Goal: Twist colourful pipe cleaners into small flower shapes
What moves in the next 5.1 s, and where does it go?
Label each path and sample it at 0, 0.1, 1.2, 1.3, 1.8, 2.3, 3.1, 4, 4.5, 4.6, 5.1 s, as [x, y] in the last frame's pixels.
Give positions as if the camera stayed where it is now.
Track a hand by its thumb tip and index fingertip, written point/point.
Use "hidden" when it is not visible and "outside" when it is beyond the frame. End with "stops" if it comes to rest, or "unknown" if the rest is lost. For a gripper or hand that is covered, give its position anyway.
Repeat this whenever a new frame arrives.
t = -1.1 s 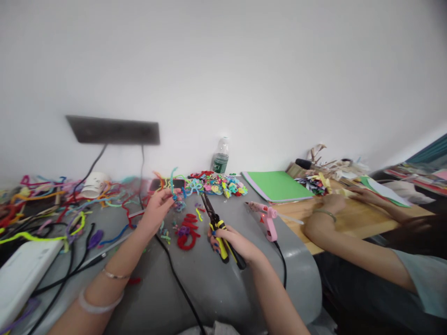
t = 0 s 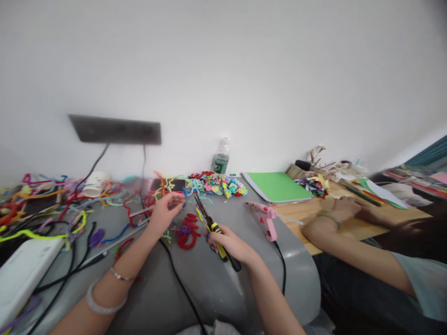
black and yellow pliers: [213, 227] [213, 227] [203, 215] [203, 215] [203, 215] [204, 216] [205, 214] [202, 219] stops
left hand: [185, 205]/[183, 199] [183, 204]/[181, 199] [183, 201]/[181, 198] [183, 201]/[181, 197] [180, 200]/[177, 196] [179, 200]/[175, 197] [181, 201]/[181, 196] [175, 207]/[175, 200] stops
right hand: [209, 239]/[206, 237] [209, 239]/[206, 237] [205, 225]/[207, 215] [205, 225]/[207, 216] [204, 225]/[207, 219] [205, 226]/[207, 218] [207, 224]/[209, 216] [206, 227]/[205, 217] stops

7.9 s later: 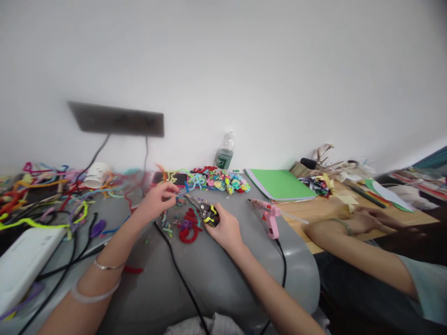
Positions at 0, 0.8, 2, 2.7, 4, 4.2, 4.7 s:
left hand: [178, 200]/[177, 195] [177, 195]/[179, 192] [182, 197]/[179, 207] [183, 196]/[180, 209] [185, 195]/[186, 204] stops

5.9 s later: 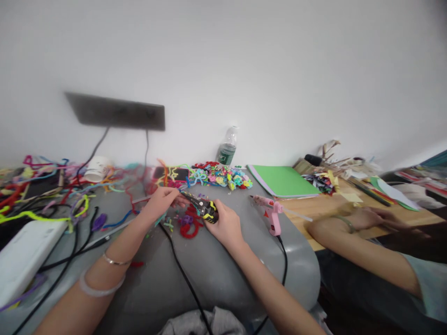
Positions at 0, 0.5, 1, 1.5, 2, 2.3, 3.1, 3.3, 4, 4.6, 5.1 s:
left hand: [180, 193]/[183, 202] [180, 194]/[182, 203] [179, 194]/[183, 203] [180, 194]/[183, 203] [181, 193]/[183, 203] [181, 193]/[184, 202] [179, 192]/[182, 201] [178, 191]/[181, 199] [177, 204]/[167, 209] [176, 204]/[168, 207] [179, 199]/[167, 202]

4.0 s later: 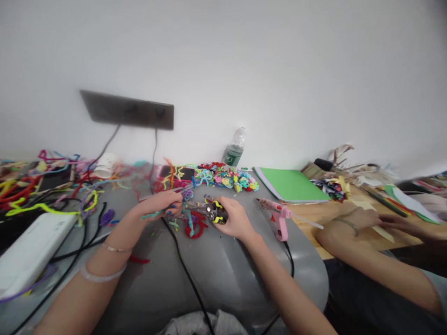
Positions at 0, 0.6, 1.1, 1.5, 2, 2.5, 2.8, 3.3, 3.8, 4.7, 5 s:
black and yellow pliers: [213, 210] [212, 211] [213, 212] [214, 211] [215, 210] [217, 208] [218, 206] [228, 196] [227, 196] [221, 201] [217, 204]
light blue pipe cleaner: [177, 211] [177, 211] [177, 210] [178, 211] [178, 209] [182, 205] [185, 204] [186, 198] stops
left hand: [183, 203]/[173, 208] [182, 203]/[174, 205] [186, 198]/[174, 201] [188, 198]/[175, 202] [191, 197]/[174, 204] [189, 192]/[179, 201] [191, 190]/[181, 200] [189, 189]/[182, 200] [189, 180]/[185, 192] [196, 188]/[189, 191] [197, 190]/[189, 191]
right hand: [215, 219]/[212, 204] [212, 219]/[210, 204] [214, 220]/[211, 204] [214, 219]/[212, 204] [216, 218]/[214, 203] [218, 215]/[218, 205] [218, 214]/[219, 206] [224, 207]/[226, 199] [224, 208]/[226, 199] [220, 210]/[222, 203] [216, 212]/[219, 203]

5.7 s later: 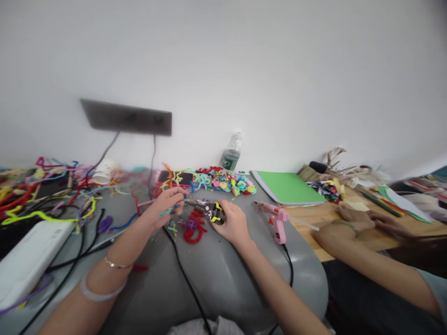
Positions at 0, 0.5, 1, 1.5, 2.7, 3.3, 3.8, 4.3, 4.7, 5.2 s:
black and yellow pliers: [212, 210] [212, 211] [213, 213] [225, 199] [210, 209] [215, 203] stops
light blue pipe cleaner: [176, 207] [177, 207] [177, 208] [185, 199] [184, 198] stops
left hand: [189, 196]/[186, 196] [192, 198]/[186, 194] [191, 198]/[186, 194] [194, 192]/[191, 190] [190, 197]/[184, 203] [183, 200]/[182, 206] [187, 194]/[188, 191] [190, 195]/[193, 193] [189, 192]/[190, 187] [190, 191]/[179, 193]
right hand: [215, 218]/[214, 207] [214, 218]/[214, 208] [215, 219]/[214, 210] [221, 209]/[224, 201] [212, 216]/[212, 206] [214, 213]/[217, 206] stops

